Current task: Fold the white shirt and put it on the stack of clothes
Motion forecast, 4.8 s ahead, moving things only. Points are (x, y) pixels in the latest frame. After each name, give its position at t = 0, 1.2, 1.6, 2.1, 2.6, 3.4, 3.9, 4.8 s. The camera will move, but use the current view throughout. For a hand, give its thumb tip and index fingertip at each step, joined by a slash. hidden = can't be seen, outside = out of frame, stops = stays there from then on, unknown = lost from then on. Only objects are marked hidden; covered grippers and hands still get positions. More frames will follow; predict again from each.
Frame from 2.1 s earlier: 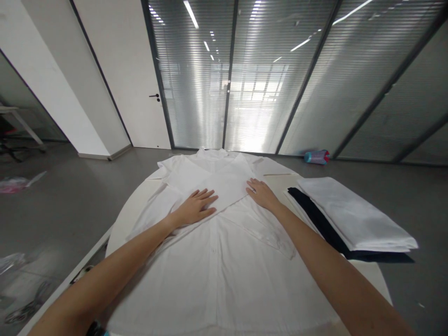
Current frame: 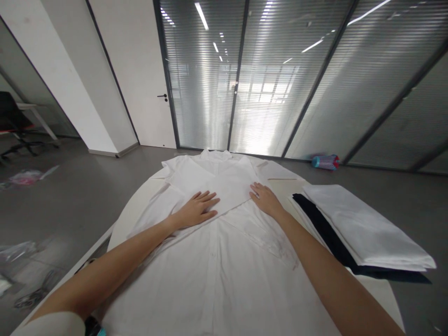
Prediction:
left hand: (216, 213)/(220, 201) (213, 153)/(209, 151) (208, 158)/(211, 157) (221, 157)/(222, 153) (233, 166)/(233, 162) (221, 168)/(219, 164) (210, 215)/(215, 202) (320, 319)/(346, 329)
right hand: (251, 193)/(250, 186) (254, 197)/(252, 191) (255, 197)/(252, 191) (255, 197)/(253, 191) (255, 197)/(253, 191) (255, 196)/(253, 191) (254, 197)/(253, 191) (278, 188)/(277, 191)

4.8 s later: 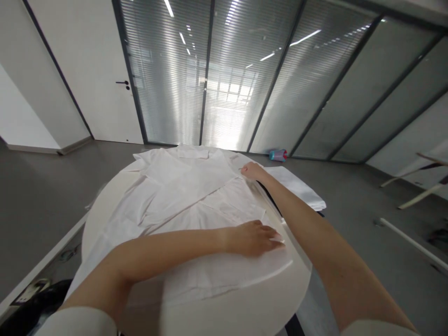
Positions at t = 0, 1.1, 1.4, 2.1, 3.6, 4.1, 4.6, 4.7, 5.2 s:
white long-sleeved shirt: (196, 207) (188, 204) (183, 206) (172, 209) (173, 204) (183, 204) (173, 215) (173, 215) (168, 207)
left hand: (270, 249)/(283, 250) (227, 253)/(219, 256) (207, 254)/(204, 257) (179, 271)/(183, 273) (207, 261)/(200, 256) (232, 283)/(245, 254) (163, 180)/(174, 190) (130, 156)/(140, 164) (142, 165)/(139, 168)
right hand: (244, 171)/(243, 174) (220, 162)/(225, 166) (212, 156)/(216, 158) (196, 165)/(197, 167) (191, 150)/(195, 148) (182, 173)/(189, 166) (145, 207)/(137, 207) (123, 234)/(113, 236) (79, 288)/(76, 288)

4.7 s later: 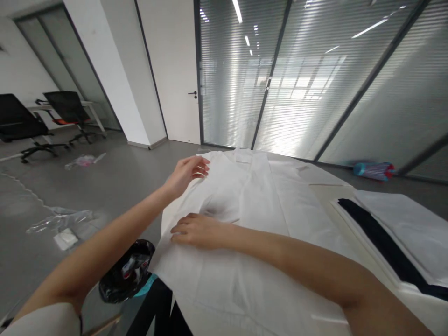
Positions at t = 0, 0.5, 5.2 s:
white long-sleeved shirt: (234, 217) (231, 217) (244, 222)
left hand: (204, 160)/(209, 168) (205, 167)/(202, 169) (248, 155)/(250, 153)
right hand: (187, 226)/(180, 225) (157, 260)/(156, 259) unknown

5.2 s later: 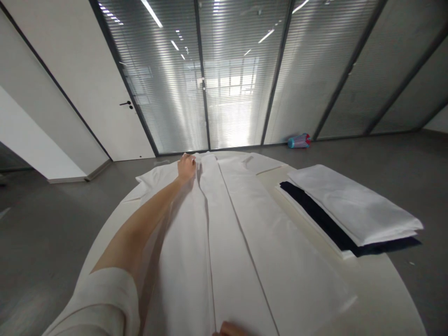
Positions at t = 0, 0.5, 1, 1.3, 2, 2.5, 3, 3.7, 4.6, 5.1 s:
white long-sleeved shirt: (209, 238) (208, 241) (207, 241) (205, 248) (199, 258) (203, 268) (202, 260) (203, 258) (201, 225) (202, 224)
left hand: (193, 162)/(195, 158) (207, 170)/(202, 166) (229, 204)/(227, 190) (225, 203)/(228, 197) outside/(255, 296) outside outside outside (171, 243)/(165, 254) (165, 261)/(158, 233)

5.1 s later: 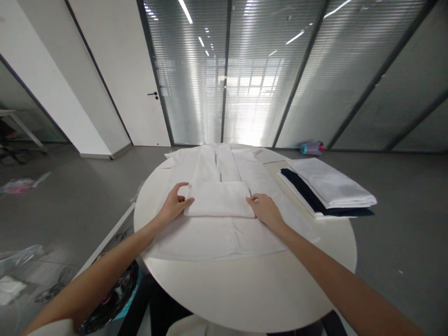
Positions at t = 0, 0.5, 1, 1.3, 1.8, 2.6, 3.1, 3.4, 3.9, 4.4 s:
white long-sleeved shirt: (220, 185) (219, 185) (219, 185) (219, 185) (220, 185) (220, 184) (224, 196) (223, 197) (223, 195) (223, 201)
left hand: (195, 200)/(189, 187) (195, 200)/(192, 194) (217, 199)/(217, 187) (215, 202)/(215, 188) (214, 201)/(213, 188) (203, 212)/(208, 209) (205, 234)/(209, 234) (217, 230)/(223, 215) (223, 213)/(231, 201) (208, 159)/(213, 153)
right hand: (247, 198)/(249, 204) (222, 202)/(222, 189) unknown

